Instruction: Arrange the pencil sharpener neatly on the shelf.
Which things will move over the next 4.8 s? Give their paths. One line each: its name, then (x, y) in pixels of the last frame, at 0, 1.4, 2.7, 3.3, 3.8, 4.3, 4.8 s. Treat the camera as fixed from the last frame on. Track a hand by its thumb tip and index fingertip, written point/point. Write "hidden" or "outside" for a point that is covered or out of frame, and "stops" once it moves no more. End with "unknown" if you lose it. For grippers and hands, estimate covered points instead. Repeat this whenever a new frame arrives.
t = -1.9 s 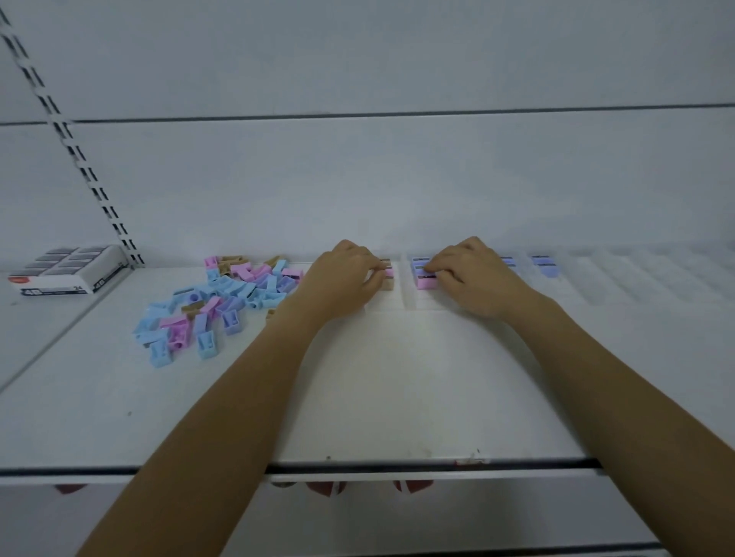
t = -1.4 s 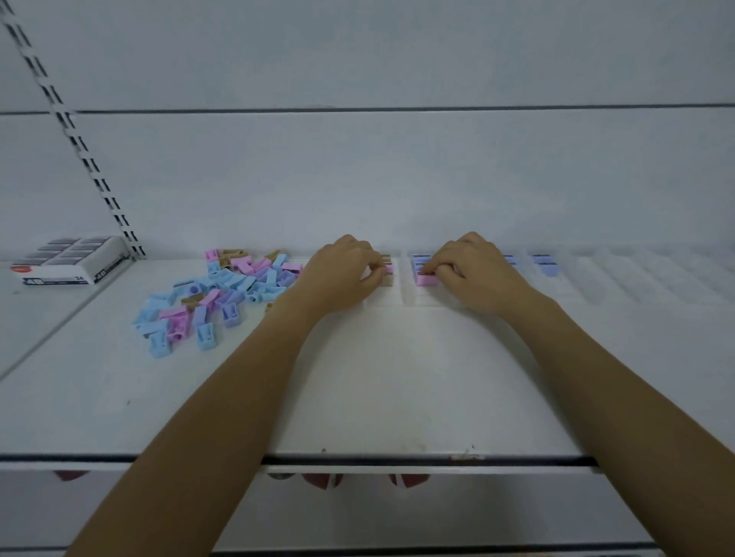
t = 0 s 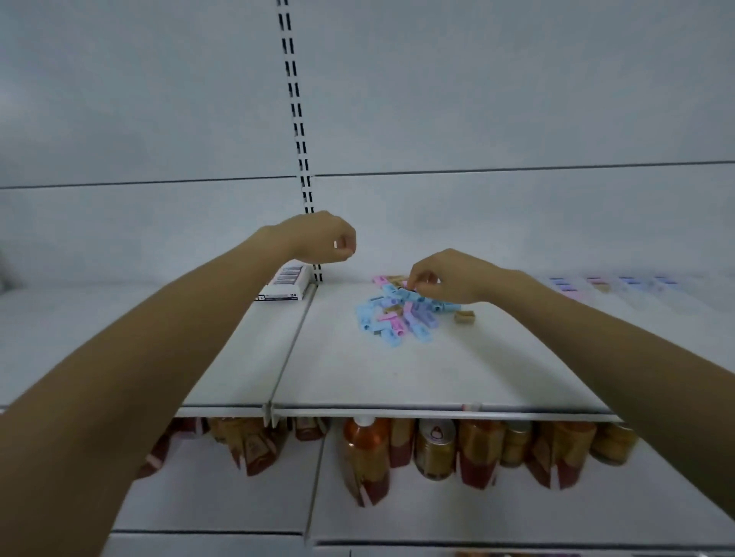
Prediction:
light blue pencil sharpener: hidden (321, 279) (649, 274) (637, 288) (632, 294) (646, 293) (649, 294)
light blue pencil sharpener: hidden (359, 278) (706, 301) (687, 281) (659, 294) (657, 294) (682, 293)
left hand: (350, 248)/(352, 253) (328, 286)/(334, 269) (642, 281)/(642, 268) (615, 287)/(613, 283) (602, 293)/(601, 288) (624, 295)/(607, 302) (610, 249)/(601, 243)
right hand: (417, 283)/(409, 287) (357, 285)/(347, 274) (695, 304)/(679, 294) (682, 283)/(664, 273) (660, 292)/(641, 294) (659, 295)/(635, 293) (657, 259)/(637, 254)

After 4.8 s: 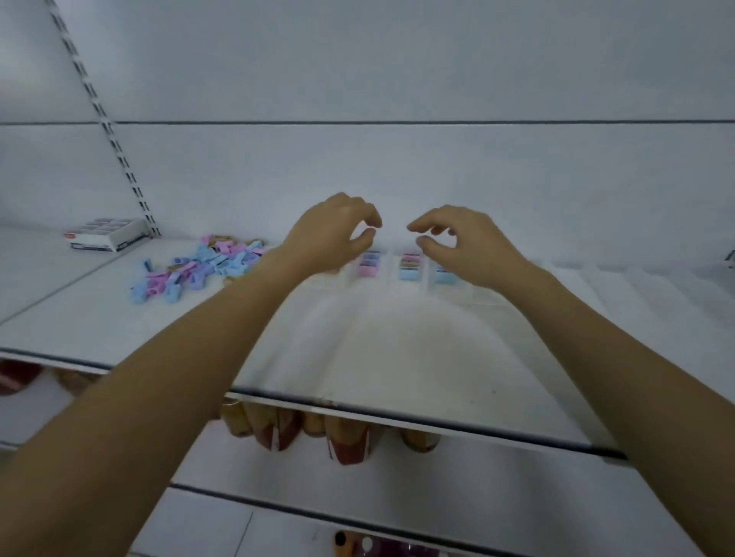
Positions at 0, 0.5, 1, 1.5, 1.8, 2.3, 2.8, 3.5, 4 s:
light blue pencil sharpener: hidden hidden hidden hidden (141, 260) (143, 251) (157, 251) (122, 217) (162, 217)
light blue pencil sharpener: hidden hidden hidden hidden hidden (145, 267) (144, 266) (140, 244) (184, 251)
left hand: (374, 220)/(381, 214) (122, 218)/(132, 224) (27, 295)/(35, 290) (143, 291)/(164, 255) (142, 275)/(159, 254) (138, 259)/(152, 246) (147, 255)/(168, 245) (119, 224)/(131, 210) (156, 222)/(175, 210)
right hand: (419, 236)/(406, 228) (217, 277)/(211, 273) (142, 276)/(139, 262) (165, 271)/(170, 246) (163, 263)/(172, 246) (174, 236)/(173, 236) (129, 269)/(157, 266) (128, 244)/(131, 232) (172, 259)/(178, 241)

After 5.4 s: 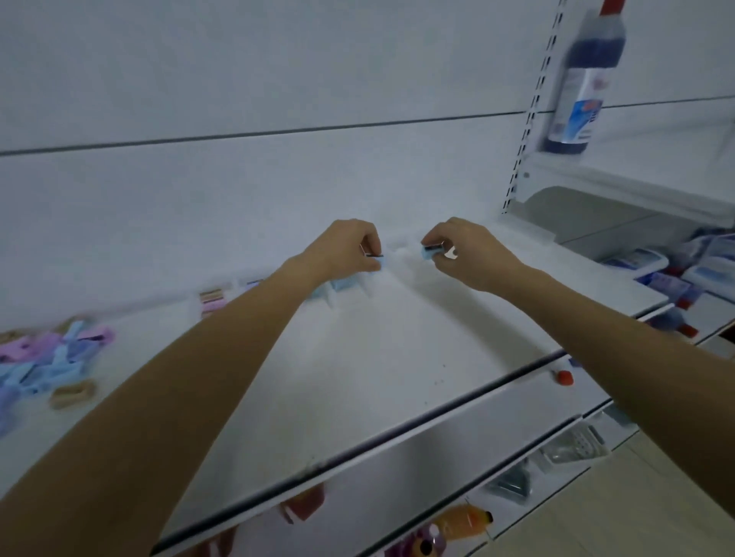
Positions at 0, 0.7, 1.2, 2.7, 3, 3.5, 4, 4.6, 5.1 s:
light blue pencil sharpener: (432, 250) (398, 258) (397, 260) (212, 329) stops
left hand: (379, 266)/(376, 255) (372, 266)/(377, 267) (373, 266)/(375, 263) (172, 331)/(190, 321) (170, 333)/(189, 321) (96, 315)/(112, 296) outside outside outside
right hand: (438, 254)/(424, 243) (401, 263)/(390, 255) (401, 263)/(389, 255) (214, 327)/(223, 330) (216, 327)/(222, 332) (175, 306)/(170, 299) outside outside outside

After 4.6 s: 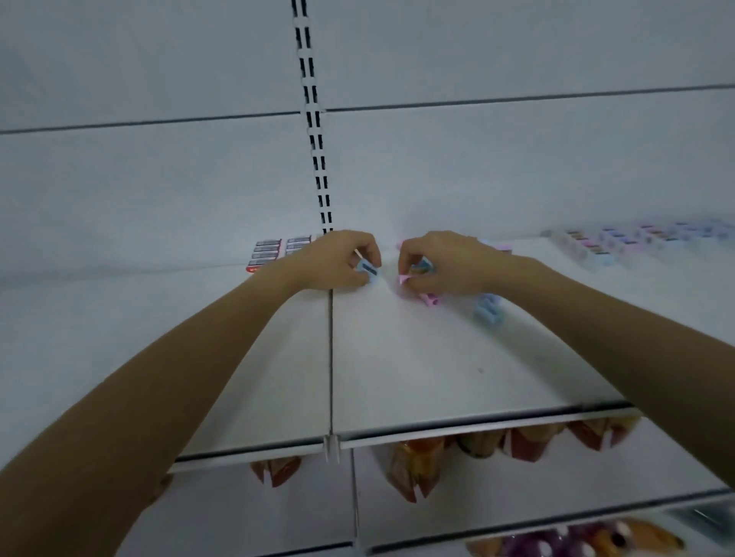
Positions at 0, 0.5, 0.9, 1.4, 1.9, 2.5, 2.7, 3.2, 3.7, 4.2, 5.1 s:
light blue pencil sharpener: (366, 269) (356, 257) (357, 246) (528, 216) (718, 214) (677, 191) (659, 210) (667, 256) (668, 255) (670, 253) hidden
pink pencil sharpener: (407, 279) (387, 260) (416, 256) (603, 240) outside (720, 214) (699, 214) (695, 248) (693, 252) hidden hidden
left hand: (366, 277)/(378, 268) (358, 264)/(371, 243) (368, 252)/(375, 242) (537, 228)/(538, 216) (727, 227)/(709, 206) (671, 194)/(666, 184) (647, 213)/(647, 206) (655, 253)/(635, 255) (652, 251)/(635, 259) (648, 221)/(628, 223) (391, 277)/(397, 267)
right hand: (401, 280)/(403, 275) (381, 266)/(373, 251) (405, 264)/(393, 257) (594, 248)/(588, 238) outside (716, 218)/(702, 213) (696, 217)/(680, 211) (691, 248)/(684, 244) (695, 250)/(683, 254) (697, 238)/(683, 235) (481, 260)/(459, 248)

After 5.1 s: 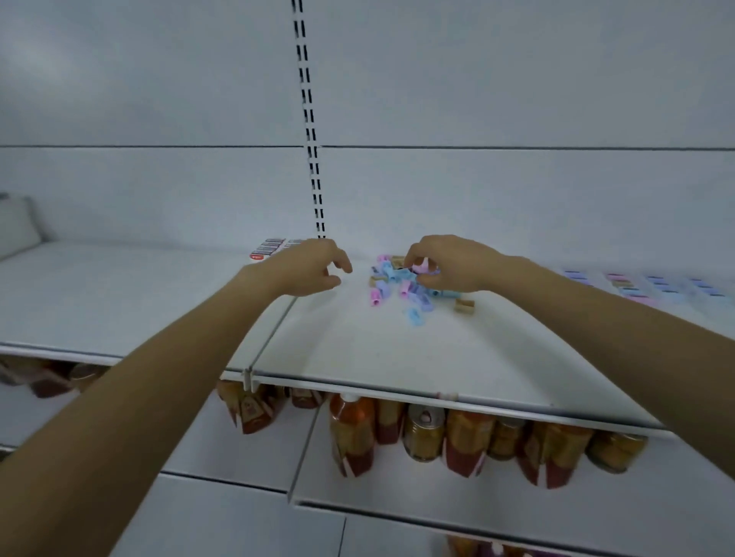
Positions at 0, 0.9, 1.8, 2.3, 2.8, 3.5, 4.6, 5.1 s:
purple pencil sharpener: hidden (367, 270) (364, 267) (359, 251) (420, 227) (663, 265) (690, 293) (697, 308)
light blue pencil sharpener: hidden (375, 264) (385, 247) (381, 243) (448, 264) outside outside outside
left hand: (337, 275)/(349, 269) (364, 272)/(369, 266) (369, 267)/(369, 262) (360, 251)/(367, 238) (421, 224)/(432, 215) (664, 259)/(668, 254) (691, 288)/(683, 285) (696, 302)/(673, 310)
right hand: (415, 274)/(404, 263) (382, 270)/(374, 264) (387, 256)/(379, 239) (384, 250)/(376, 236) (453, 271)/(444, 258) outside outside (733, 309)/(719, 307)

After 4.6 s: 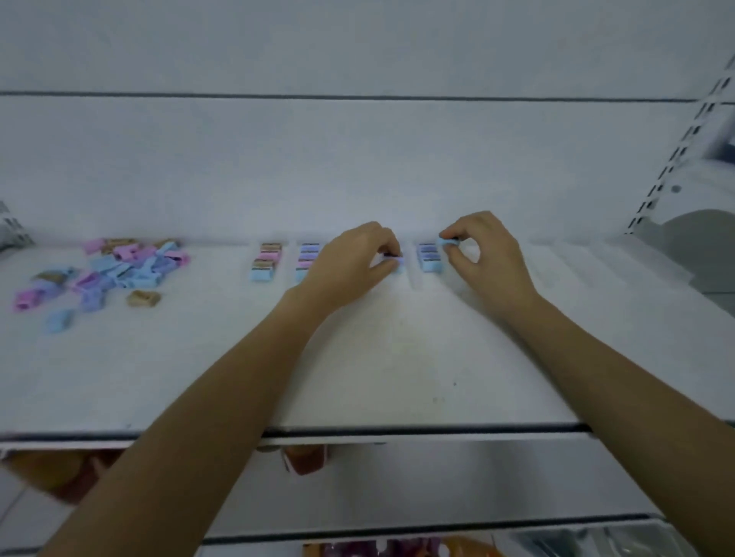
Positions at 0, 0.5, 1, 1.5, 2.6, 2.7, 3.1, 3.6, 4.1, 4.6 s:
purple pencil sharpener: (395, 261) (400, 276) (399, 275) hidden hidden hidden hidden hidden hidden hidden
light blue pencil sharpener: (449, 242) (431, 278) (434, 274) (434, 274) hidden hidden hidden hidden hidden hidden
pink pencil sharpener: (93, 246) (93, 246) (93, 246) (93, 246) (93, 246) (93, 246) (90, 245) (31, 244) (3, 230) (59, 230)
brown pencil sharpener: hidden hidden hidden hidden hidden hidden (112, 239) (85, 241) (37, 229) (133, 262)
left hand: (393, 255)/(392, 252) (392, 271)/(383, 279) (388, 268)/(383, 276) (240, 204)/(240, 202) (17, 246)/(50, 233) (34, 244)/(68, 231) (87, 244)/(79, 246) (29, 250)/(38, 242) outside/(16, 208) (64, 242)/(67, 218)
right hand: (452, 248)/(445, 241) (441, 273)/(432, 272) (445, 263)/(434, 261) (314, 261)/(299, 252) (84, 238)/(86, 225) (89, 236)/(91, 227) (94, 251)/(101, 235) (68, 250)/(74, 243) (38, 233)/(26, 203) (137, 273)/(127, 235)

